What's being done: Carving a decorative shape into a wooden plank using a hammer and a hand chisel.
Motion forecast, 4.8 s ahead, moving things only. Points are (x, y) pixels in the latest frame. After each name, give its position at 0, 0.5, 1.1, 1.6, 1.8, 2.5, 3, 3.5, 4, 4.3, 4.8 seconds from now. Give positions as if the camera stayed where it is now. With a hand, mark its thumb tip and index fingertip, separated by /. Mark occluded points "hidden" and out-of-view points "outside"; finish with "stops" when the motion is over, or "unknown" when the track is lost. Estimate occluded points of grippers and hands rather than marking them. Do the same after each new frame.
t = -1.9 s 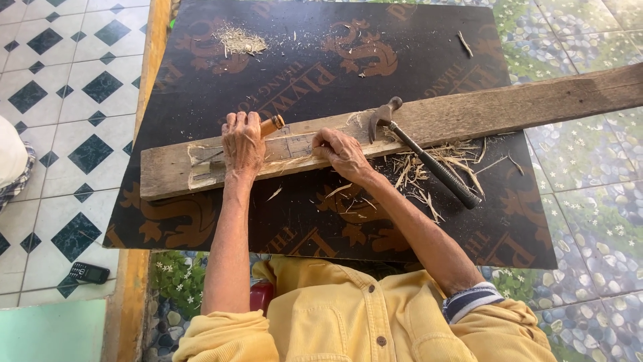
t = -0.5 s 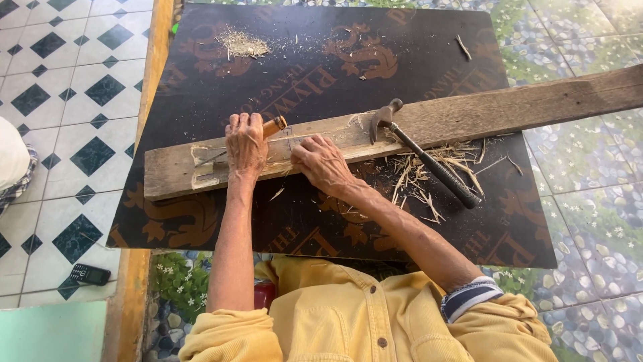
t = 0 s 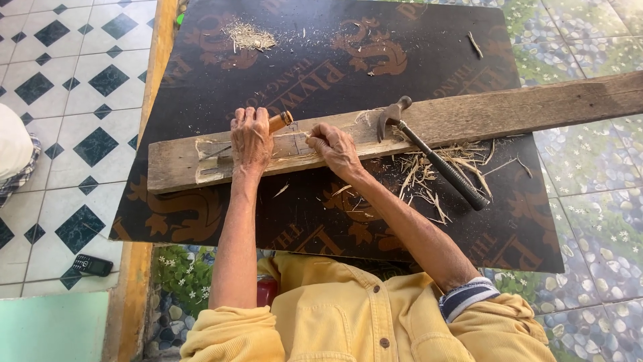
wooden-handled chisel: (248, 138) (249, 138) (248, 136) (246, 135) (259, 132) (334, 115) (338, 118) (336, 129) (337, 139) (332, 132) (334, 131)
left hand: (268, 129)/(263, 123) (268, 130)/(262, 122) (267, 133)/(262, 124) (264, 127)/(263, 121) (289, 103)/(284, 100) (360, 96)/(361, 95) (368, 100)/(367, 102) (374, 124)/(372, 111) (374, 128)/(382, 125) (368, 120)/(374, 118) (358, 120)/(364, 117)
right hand: (306, 140)/(310, 139) (311, 136)/(312, 137) (347, 158)/(338, 144) (422, 171)/(422, 156) (423, 171)/(424, 159) (425, 170)/(427, 161) (424, 170)/(427, 161) (431, 167)/(428, 155) (426, 161)/(430, 161) (443, 153)/(440, 158) (424, 152)/(423, 149)

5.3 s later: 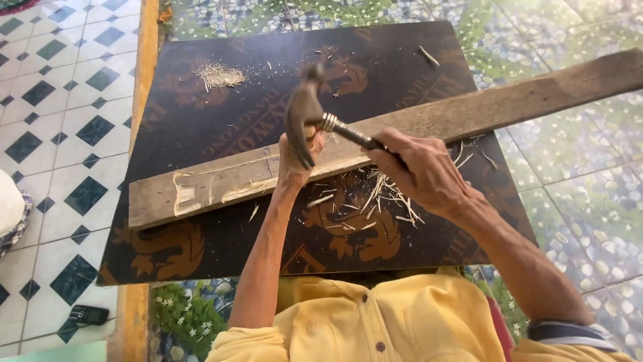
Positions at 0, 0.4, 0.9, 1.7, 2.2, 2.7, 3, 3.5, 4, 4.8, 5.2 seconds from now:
wooden-handled chisel: (299, 149) (302, 142) (300, 132) (293, 115) (292, 113) (275, 121) (269, 132) (280, 125) (294, 138) (306, 151) (307, 141)
claw hammer with black grip: (376, 148) (380, 150) (397, 153) (399, 151) (399, 151) (398, 155) (398, 155) (397, 154) (397, 154) (397, 153) (433, 88)
left hand: (325, 133)/(334, 119) (316, 132)/(323, 136) (321, 119)/(328, 112) (313, 95)/(317, 94) (310, 91)/(316, 92) (284, 92)/(289, 90) (269, 100)/(274, 101) (290, 98)/(294, 92) (313, 115)/(314, 109) (331, 129)/(336, 126) (331, 124)/(333, 119)
right hand: (380, 145)/(372, 143) (379, 159)/(376, 158) (394, 154)/(390, 141) (395, 152)/(391, 134) (394, 152)/(390, 136) (395, 155)/(392, 138) (394, 155)/(388, 141) (394, 155)/(389, 140) (395, 156)/(390, 142) (398, 156)/(392, 144) (434, 111)/(437, 73)

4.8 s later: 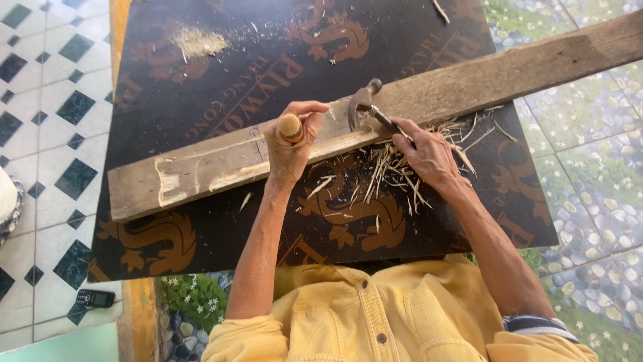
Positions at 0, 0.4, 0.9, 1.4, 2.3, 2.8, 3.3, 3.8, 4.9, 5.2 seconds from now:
wooden-handled chisel: (293, 138) (294, 125) (297, 126) (288, 104) (254, 107) (284, 126) (302, 112) (300, 110) (285, 85) (281, 85)
claw hammer with black grip: (399, 132) (445, 64) (409, 86) (395, 121) (405, 137) (404, 137) (468, 44) (415, 57) (410, 117) (410, 119)
left hand: (321, 111)/(326, 108) (321, 104)/(323, 99) (321, 107)/(327, 104) (309, 84)/(315, 79) (255, 72)/(259, 66) (299, 100)/(304, 90) (324, 94)/(326, 87) (321, 94)/(327, 91) (303, 60)/(308, 57) (294, 59)/(299, 56)
right hand: (400, 136)/(393, 121) (446, 95)/(451, 44) (400, 107)/(392, 70) (393, 127)/(386, 112) (402, 140)/(397, 121) (401, 139)/(396, 121) (468, 74)/(464, 20) (401, 74)/(393, 34) (408, 118)/(405, 100) (406, 121)/(405, 101)

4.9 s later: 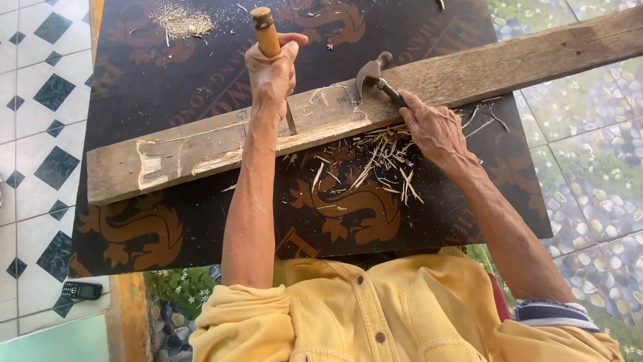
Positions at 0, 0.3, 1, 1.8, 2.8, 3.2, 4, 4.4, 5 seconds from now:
wooden-handled chisel: (276, 70) (272, 70) (243, 102) (217, 128) (224, 141) (224, 141) (224, 141) (224, 143) (219, 145)
claw hammer with black grip: (407, 106) (406, 108) (403, 110) (403, 111) (382, 170) stops
left hand: (295, 43)/(301, 40) (286, 42)/(292, 39) (235, 65)/(244, 66) (239, 116)/(237, 112) (248, 129)/(241, 122) (249, 127)/(242, 122) (248, 129)/(240, 122) stops
right hand: (405, 107)/(402, 88) (403, 110)/(402, 89) (405, 113)/(401, 98) (404, 115)/(403, 100) (348, 179)/(352, 163) (342, 191)/(343, 181) (295, 142)/(302, 142) (297, 142)/(302, 137) (288, 148)/(294, 147)

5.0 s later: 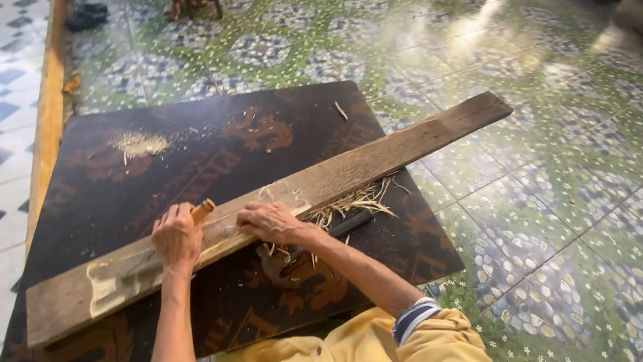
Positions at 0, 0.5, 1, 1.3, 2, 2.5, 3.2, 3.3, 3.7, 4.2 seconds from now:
wooden-handled chisel: (173, 237) (174, 227) (176, 227) (174, 228) (173, 232) (173, 231) (163, 224) (163, 224) (214, 186) (241, 186)
left hand: (197, 220)/(192, 215) (196, 215)/(191, 214) (195, 215)/(193, 211) (197, 214)/(193, 209) (195, 213)/(191, 210) (196, 219)/(190, 211) (186, 206)/(183, 202) (188, 193)/(178, 188) (216, 163)/(228, 158) (249, 169)/(261, 175)
right hand: (240, 228)/(245, 227) (240, 232)/(248, 226) (238, 220)/(237, 223) (240, 221)/(235, 221) (238, 209)/(238, 219) (238, 209)/(239, 220) (250, 261)/(240, 225) (264, 254)/(252, 229) (319, 250)/(313, 234) (315, 247)/(311, 233)

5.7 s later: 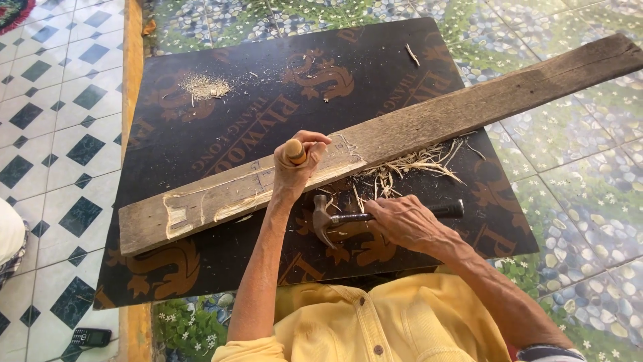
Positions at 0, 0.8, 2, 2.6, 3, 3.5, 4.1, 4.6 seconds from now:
wooden-handled chisel: (296, 161) (307, 156) (299, 144) (294, 126) (278, 129) (296, 141) (305, 148) (308, 142)
claw hammer with black grip: (386, 215) (394, 140) (373, 135) (412, 155) (411, 156) (408, 157) stops
left hand: (325, 145)/(328, 141) (338, 143)/(342, 146) (325, 124)/(322, 137) (311, 104)/(316, 99) (282, 103)/(286, 97) (312, 117)/(316, 109) (324, 125)/(330, 119) (328, 127)/(335, 118)
right hand: (372, 221)/(376, 218) (394, 155)/(378, 128) (369, 142)/(356, 124) (403, 157)/(402, 143) (403, 156)/(401, 142) (402, 159)/(400, 143) (402, 158)/(400, 144) (402, 164)/(401, 145)

